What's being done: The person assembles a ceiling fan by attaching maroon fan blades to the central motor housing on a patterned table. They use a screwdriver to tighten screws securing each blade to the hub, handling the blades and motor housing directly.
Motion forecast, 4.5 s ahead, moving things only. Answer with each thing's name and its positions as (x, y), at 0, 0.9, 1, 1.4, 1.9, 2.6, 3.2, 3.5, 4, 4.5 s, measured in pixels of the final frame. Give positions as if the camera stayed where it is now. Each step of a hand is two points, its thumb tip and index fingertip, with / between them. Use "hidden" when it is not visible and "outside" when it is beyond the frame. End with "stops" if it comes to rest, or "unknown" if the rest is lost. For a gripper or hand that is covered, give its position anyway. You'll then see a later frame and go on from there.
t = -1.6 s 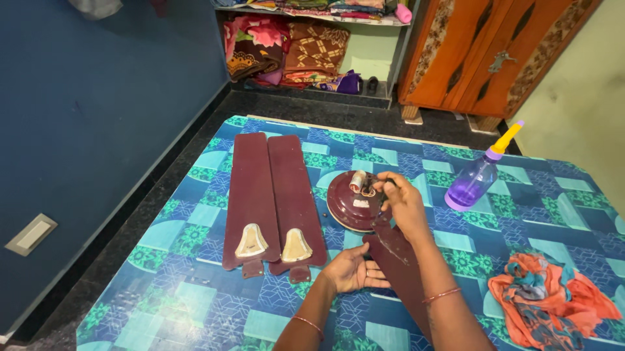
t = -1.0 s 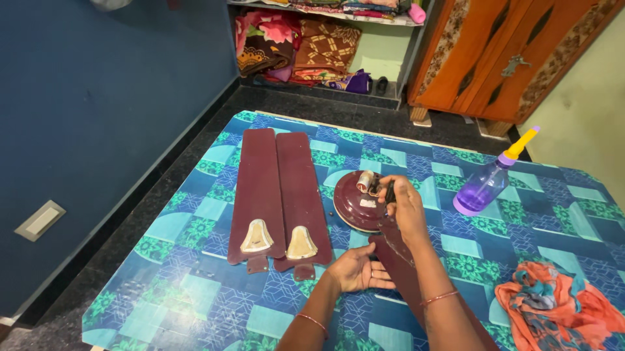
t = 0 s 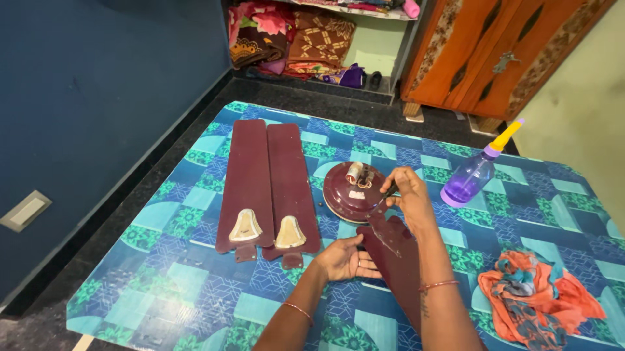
black-handled screwdriver: (386, 195) (388, 196) (390, 198) (365, 186) (382, 194) (378, 188) (377, 186) (368, 183) (377, 184) (385, 187)
maroon fan blade: (412, 286) (411, 290) (417, 289) (424, 297) (408, 295) (401, 280) (407, 283) (402, 286) (402, 279) (404, 275)
right hand: (399, 173)/(390, 180) (401, 175)/(394, 178) (406, 179)/(400, 182) (371, 178)/(366, 179) (390, 174)/(379, 177) (384, 174)/(376, 173) (378, 175)/(371, 172) (365, 185)/(362, 177) (375, 188)/(375, 173) (383, 187)/(387, 173)

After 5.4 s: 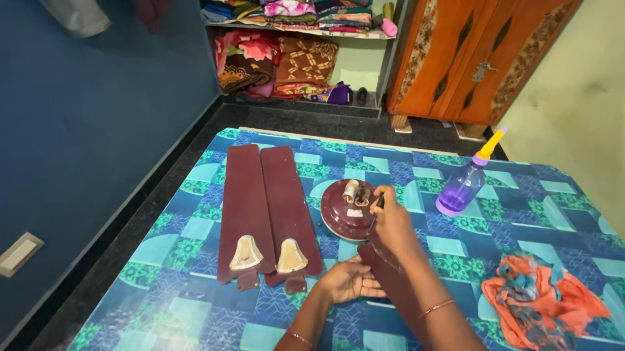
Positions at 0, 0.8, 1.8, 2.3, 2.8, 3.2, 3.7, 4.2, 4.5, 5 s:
black-handled screwdriver: (378, 207) (384, 215) (413, 203) (409, 229) (427, 239) (450, 249) (452, 256) (418, 249) (413, 245) (446, 218)
round maroon fan motor housing: (352, 209) (352, 209) (352, 209) (355, 207) (363, 218) (369, 229) (372, 241) (376, 241) (374, 241) (382, 246)
maroon fan blade: (412, 302) (417, 309) (499, 307) (490, 294) (512, 295) (518, 269) (522, 266) (522, 263) (502, 240) (511, 236)
left hand: (369, 265)/(381, 255) (370, 267)/(382, 255) (379, 256)/(376, 253) (339, 215)/(320, 194) (350, 230)/(331, 208) (363, 251)/(334, 229) (370, 265)/(341, 242) (356, 244)/(339, 218) (359, 250)/(340, 222) (362, 249)/(339, 215)
right hand: (378, 206)/(378, 191) (386, 215)/(387, 199) (408, 207)/(407, 193) (386, 267)/(401, 227) (410, 276)/(414, 240) (431, 276)/(426, 238) (429, 281)/(427, 243) (412, 254)/(405, 235) (415, 246)/(400, 230) (434, 220)/(436, 219)

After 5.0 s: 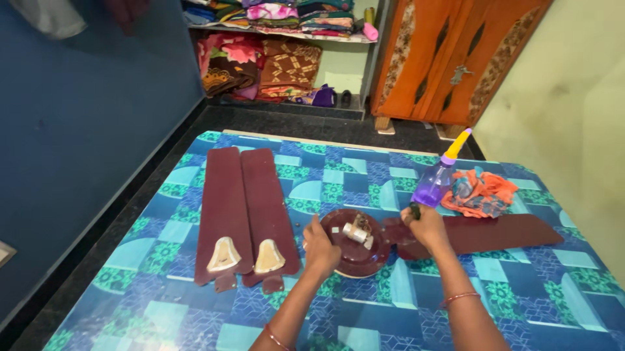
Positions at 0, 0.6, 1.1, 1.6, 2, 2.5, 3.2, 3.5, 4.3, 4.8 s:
black-handled screwdriver: (416, 214) (450, 166) (441, 151) (343, 143) (327, 143) (434, 165) (366, 181) (379, 155) (381, 239) (362, 208)
round maroon fan motor housing: (354, 242) (350, 233) (350, 226) (348, 230) (348, 232) (352, 227) (355, 230) (356, 233) (353, 239) (352, 240)
maroon fan blade: (477, 235) (477, 235) (477, 235) (477, 235) (477, 235) (477, 235) (477, 235) (477, 235) (444, 201) (444, 201)
purple spray bottle with yellow nozzle: (435, 183) (427, 184) (415, 165) (323, 164) (308, 162) stops
orange and grey cloth: (479, 193) (479, 193) (479, 193) (479, 193) (479, 193) (479, 180) (390, 170) (347, 169) (356, 181) (356, 181)
left hand: (335, 246)/(313, 213) (411, 231)/(401, 200) (411, 225)/(394, 202) (328, 197)/(324, 187) (328, 200)/(322, 185) (398, 203)/(397, 178) (382, 198)/(376, 178) (353, 193)/(350, 184) (337, 234)/(329, 216) (324, 234)/(316, 214)
right hand: (405, 215)/(407, 214) (427, 166)/(443, 160) (417, 149)/(425, 148) (324, 149)/(330, 144) (316, 153)/(317, 138) (431, 173)/(437, 156) (362, 183)/(355, 176) (364, 156)/(360, 147) (379, 248)/(378, 222) (352, 212)/(351, 203)

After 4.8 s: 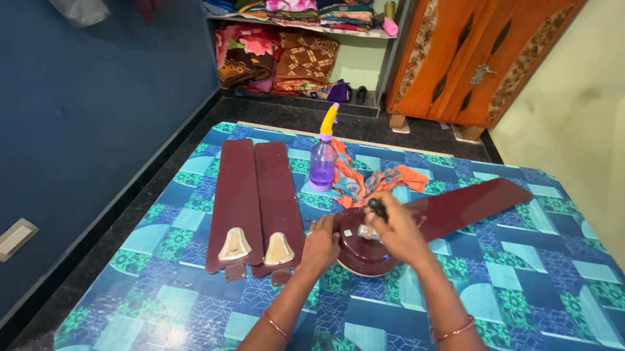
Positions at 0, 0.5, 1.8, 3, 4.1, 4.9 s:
black-handled screwdriver: (379, 210) (309, 257) (322, 258) stops
maroon fan blade: (277, 206) (277, 203) (284, 165) (548, 237) (522, 281) (501, 323)
left hand: (337, 233)/(331, 213) (277, 231)/(274, 223) (279, 222)/(263, 204) (423, 269)/(439, 259) (387, 256)/(396, 256) (380, 251)/(390, 255)
right hand: (369, 213)/(368, 204) (313, 257)/(305, 255) (312, 210)/(307, 200) (445, 258)/(448, 238) (465, 281)/(463, 265) (395, 305)/(406, 243)

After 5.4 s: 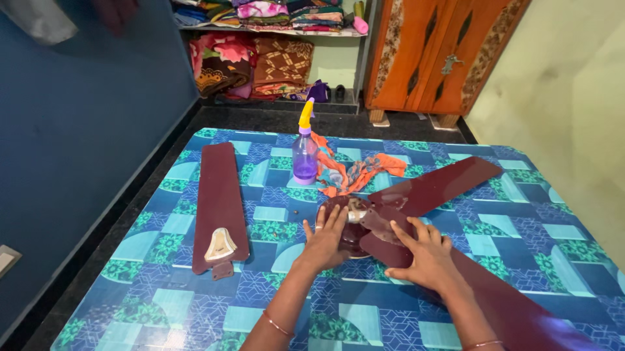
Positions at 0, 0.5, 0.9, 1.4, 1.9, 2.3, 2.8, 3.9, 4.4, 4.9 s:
round maroon fan motor housing: (349, 224) (347, 221) (346, 212) stops
maroon fan blade: (439, 186) (418, 169) (396, 152) (395, 157) stops
maroon fan blade: (480, 291) (480, 288) (486, 291) (469, 294) (442, 294) (431, 287) (411, 266) (420, 283) (423, 285) (416, 286)
small dark screw: (295, 212) (295, 212) (295, 212) (295, 212) (295, 212) (295, 212) hidden (378, 218) (380, 222) (380, 223)
left hand: (344, 256)/(341, 211) (364, 262)/(335, 217) (363, 247)/(332, 208) (360, 241)/(335, 206) (357, 251)/(347, 241) (348, 244)/(353, 250) (347, 252)/(345, 244) (354, 244)/(360, 251) (370, 251)/(379, 254) (369, 251)/(375, 257)
right hand: (388, 277)/(392, 222) (392, 282)/(396, 227) (399, 285)/(403, 234) (386, 286)/(393, 235) (379, 292)/(394, 239) (343, 234)/(344, 222) (289, 206)/(284, 202) (386, 219)/(381, 216) (385, 223)/(382, 219) (384, 225)/(381, 221)

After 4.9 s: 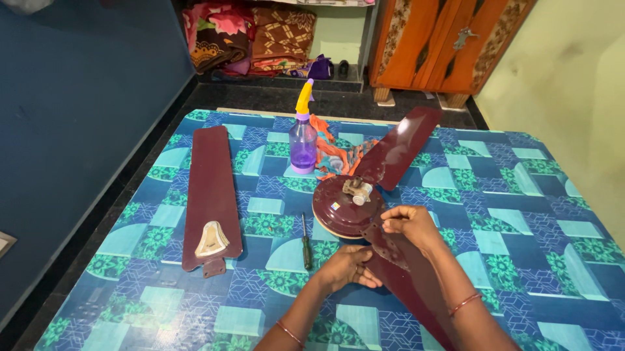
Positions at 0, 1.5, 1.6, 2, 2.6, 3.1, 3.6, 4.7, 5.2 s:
maroon fan blade: (419, 290) (405, 292) stops
small dark screw: (383, 220) (380, 215) (385, 214) (409, 204) (401, 209) (393, 218) (397, 224) (377, 223) (371, 224)
left hand: (370, 250)/(377, 256) (356, 244)/(365, 256) stops
right hand: (387, 223)/(384, 217) (387, 217)/(380, 212) (394, 214)/(386, 211) (416, 204)/(410, 204) (408, 212)/(402, 208) (400, 217)/(393, 216) (403, 226)/(392, 216) (382, 225)/(378, 220) (375, 225)/(369, 216)

